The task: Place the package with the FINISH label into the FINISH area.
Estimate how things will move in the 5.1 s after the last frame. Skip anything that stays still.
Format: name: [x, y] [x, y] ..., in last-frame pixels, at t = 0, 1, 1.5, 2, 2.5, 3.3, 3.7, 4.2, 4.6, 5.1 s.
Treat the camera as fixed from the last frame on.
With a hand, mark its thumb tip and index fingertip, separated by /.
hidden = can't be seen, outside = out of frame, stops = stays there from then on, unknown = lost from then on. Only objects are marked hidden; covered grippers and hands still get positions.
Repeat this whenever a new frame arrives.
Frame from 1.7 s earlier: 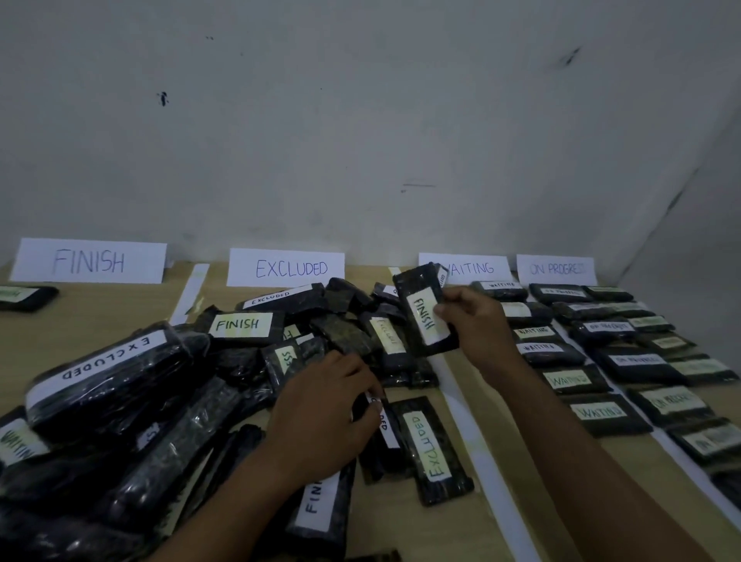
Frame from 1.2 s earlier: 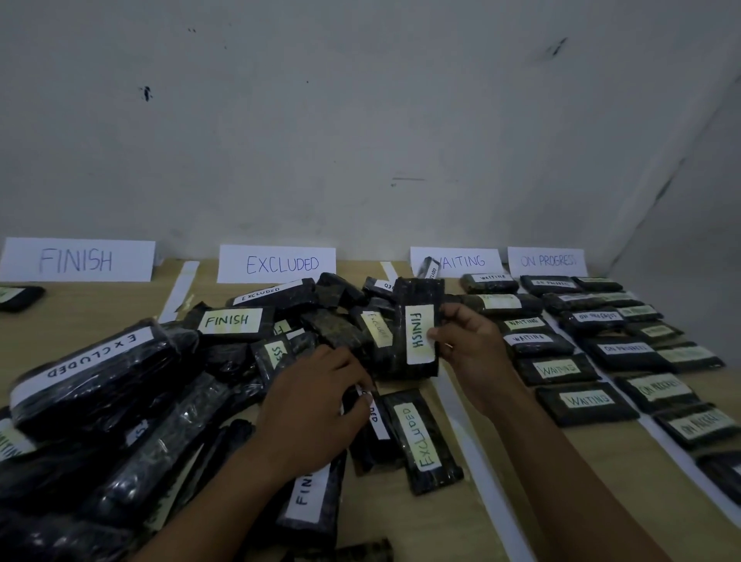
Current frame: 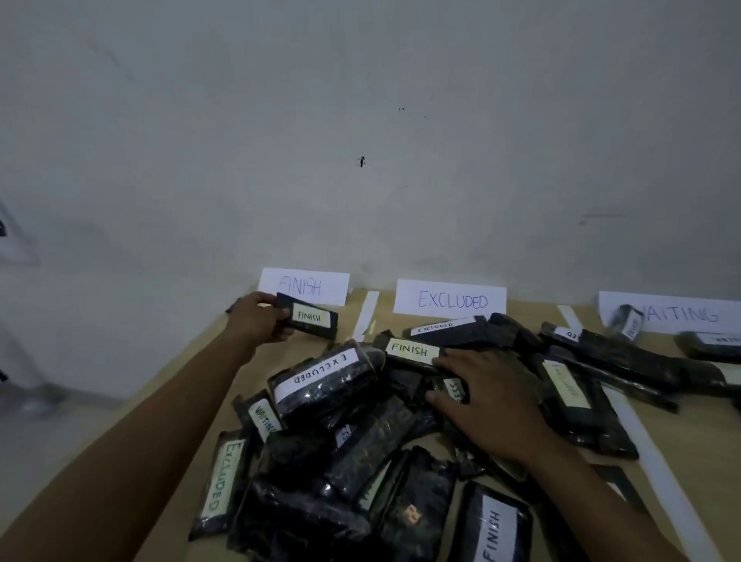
black package with pale yellow FINISH label: [308, 316] [339, 314] [336, 315] stops
black package with green-lettered FINISH label: [411, 352] [411, 352] [412, 347] [313, 296] [315, 339] hidden hidden hidden hidden hidden
thick black package with white EXCLUDED label: [324, 380] [324, 380] [324, 380] [324, 380] [324, 380] [340, 375] [403, 314] [432, 337] stops
black package with white WAITING label: hidden hidden hidden hidden hidden hidden hidden [349, 380] [348, 376] [343, 343]
left hand: [283, 314]/[279, 306] [345, 315]/[341, 308] [389, 347]/[397, 326] [290, 299]/[286, 286] [320, 332]/[316, 327] [351, 393]/[362, 337] [425, 305]/[398, 288] [389, 319]/[392, 329] [368, 359]/[373, 337] [334, 321]/[338, 307]
right hand: [425, 387]/[430, 352] [437, 380]/[438, 355] [444, 378]/[449, 365] [442, 377]/[450, 366] [442, 378]/[449, 367] [442, 377]/[448, 366] [456, 374]/[462, 365] [460, 376]/[471, 387] stops

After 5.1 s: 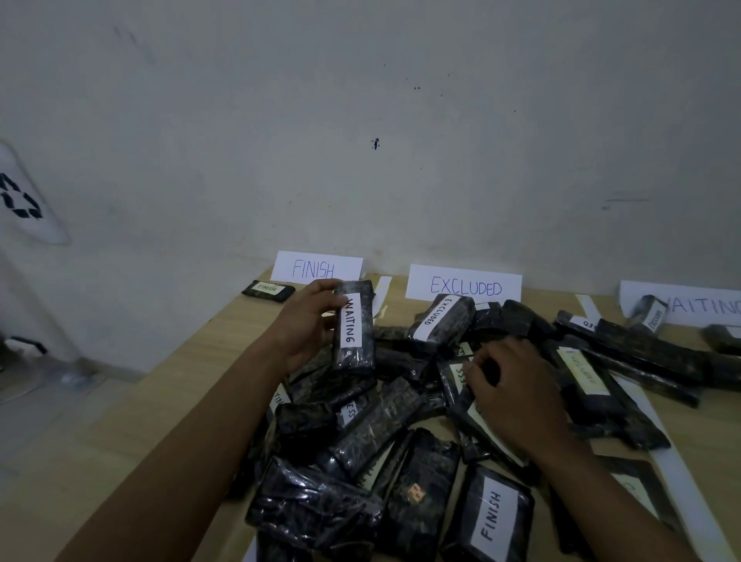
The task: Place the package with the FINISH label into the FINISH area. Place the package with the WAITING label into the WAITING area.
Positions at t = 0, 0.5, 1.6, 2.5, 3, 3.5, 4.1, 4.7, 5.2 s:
black package with white WAITING label: [353, 324] [385, 293] outside outside outside stops
black package with white WAITING label: hidden hidden hidden hidden hidden hidden [407, 309] [397, 321] [414, 327]
left hand: [345, 302]/[349, 289] [349, 313]/[362, 281] outside outside [595, 449]/[614, 445] [418, 379]/[416, 363] [398, 297]/[422, 320] [410, 331]/[408, 323] [409, 318]/[410, 306]
right hand: [468, 363]/[479, 374] [478, 349]/[482, 359] outside outside [662, 537]/[646, 528] [517, 418]/[512, 415] [515, 417]/[508, 414] [514, 419]/[508, 418] [531, 420]/[521, 412]

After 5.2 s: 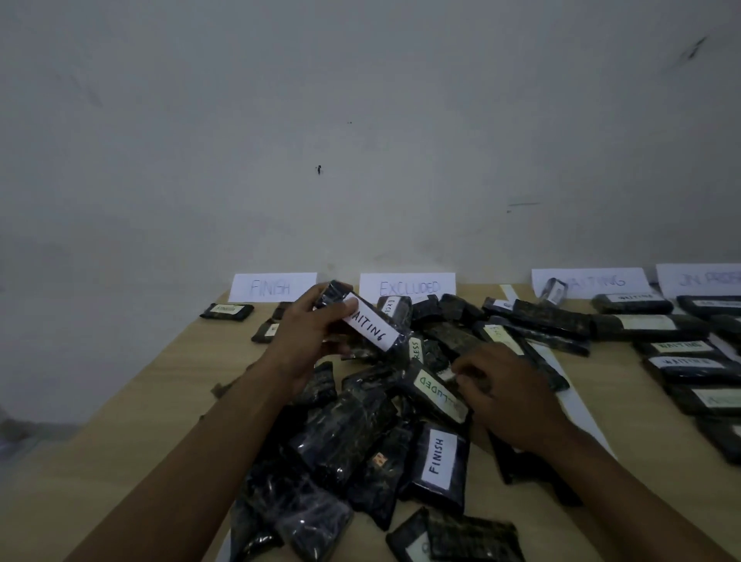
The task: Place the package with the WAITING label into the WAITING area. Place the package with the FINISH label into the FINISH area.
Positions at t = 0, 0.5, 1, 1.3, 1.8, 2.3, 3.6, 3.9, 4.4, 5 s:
black package with white WAITING label: [365, 321] [625, 429] outside outside outside stops
slim black package with pale FINISH label: hidden hidden hidden hidden hidden hidden [365, 418] [362, 418] [298, 343] [219, 333]
left hand: [354, 304]/[355, 295] [643, 456]/[641, 422] outside outside [713, 447]/[719, 448] [373, 360]/[380, 350] [352, 413]/[349, 384] [354, 426]/[339, 373] [284, 347]/[273, 334] [207, 321]/[186, 322]
right hand: [460, 375]/[453, 371] outside outside outside [722, 544]/[699, 526] [482, 392]/[484, 391] [485, 399]/[481, 393] [485, 400]/[481, 394] [446, 383]/[445, 378] [390, 368]/[392, 369]

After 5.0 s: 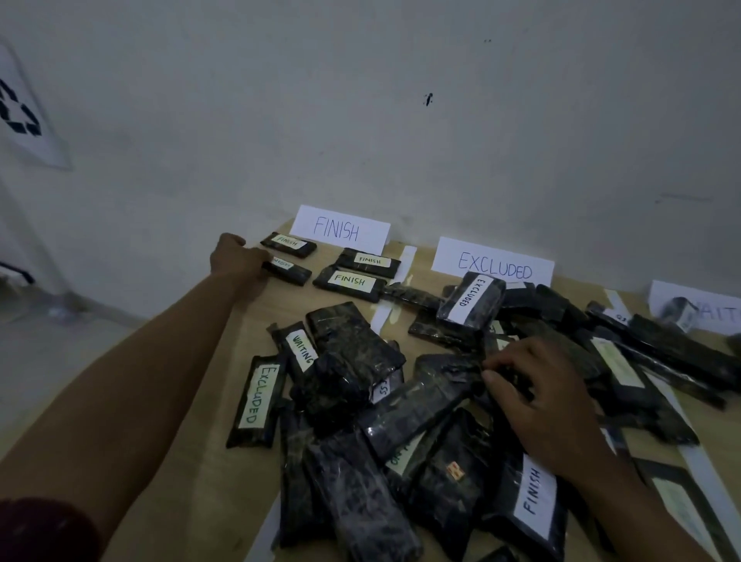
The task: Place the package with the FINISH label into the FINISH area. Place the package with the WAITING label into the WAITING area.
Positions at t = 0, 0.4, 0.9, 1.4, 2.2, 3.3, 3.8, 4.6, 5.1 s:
black package with green-lettered WAITING label: [417, 408] [417, 408] [417, 408] [414, 415] [409, 355] outside outside outside outside
left hand: [271, 252]/[248, 248] [294, 278]/[286, 265] [296, 276]/[290, 259] [424, 411]/[410, 388] [391, 349]/[404, 344] outside outside outside outside
right hand: [488, 368]/[484, 367] [489, 369]/[484, 365] [489, 369]/[485, 369] [504, 393]/[497, 375] [508, 400]/[497, 374] outside unknown

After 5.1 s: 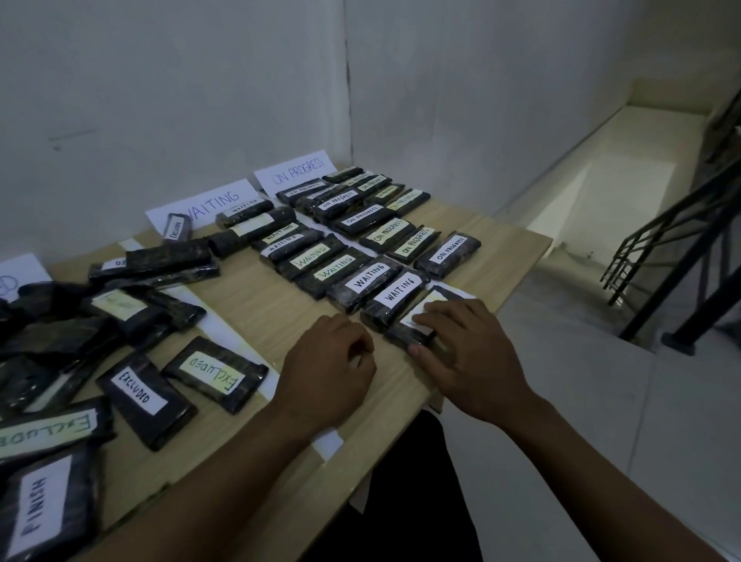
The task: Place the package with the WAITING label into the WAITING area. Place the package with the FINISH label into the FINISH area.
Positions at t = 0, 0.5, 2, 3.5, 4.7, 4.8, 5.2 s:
black package with green-lettered WAITING label: [424, 315] [400, 329] hidden hidden hidden hidden hidden
left hand: [369, 352]/[370, 356] [120, 393]/[126, 376] outside outside outside outside outside
right hand: [414, 343]/[415, 320] [195, 403]/[192, 387] outside outside [25, 441]/[19, 438] [23, 440]/[18, 438] [22, 436]/[15, 434]

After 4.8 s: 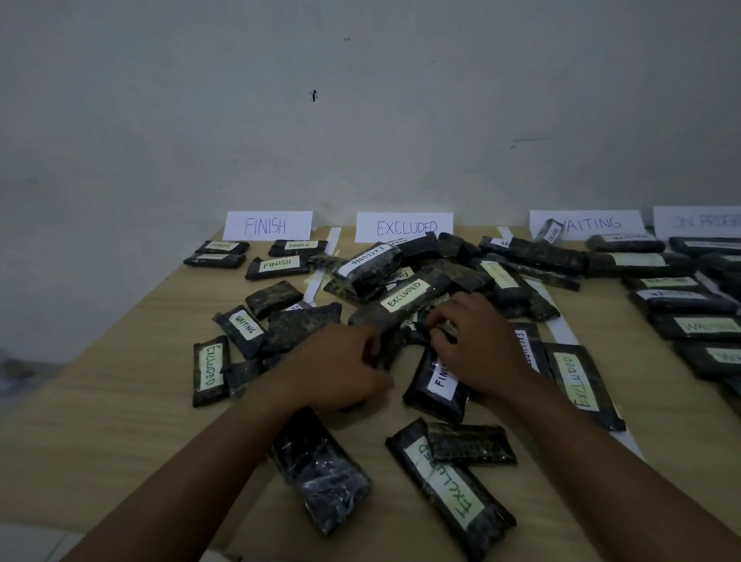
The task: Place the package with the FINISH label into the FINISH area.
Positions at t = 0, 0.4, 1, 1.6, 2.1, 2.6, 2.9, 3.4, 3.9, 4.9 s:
black FINISH package with orange sticker: [373, 369] [348, 311] [297, 272] [204, 278] [209, 274] [199, 272] stops
small black package with white FINISH label: [273, 298] [273, 298] [273, 298] [273, 298] [273, 298] [258, 292] [255, 276] [276, 281] [280, 292] [298, 281]
left hand: [388, 376]/[374, 357] [317, 308]/[338, 294] [284, 275]/[297, 263] [198, 274]/[169, 268] [210, 266]/[200, 261] [268, 282]/[271, 271] [238, 271]/[254, 273] [263, 267]/[270, 269] [280, 286]/[278, 279] [307, 272]/[293, 260]
right hand: [433, 328]/[430, 325] [433, 325]/[430, 321] [412, 314]/[412, 311] [346, 311]/[348, 300] [352, 306]/[352, 298] [352, 307]/[353, 301] stops

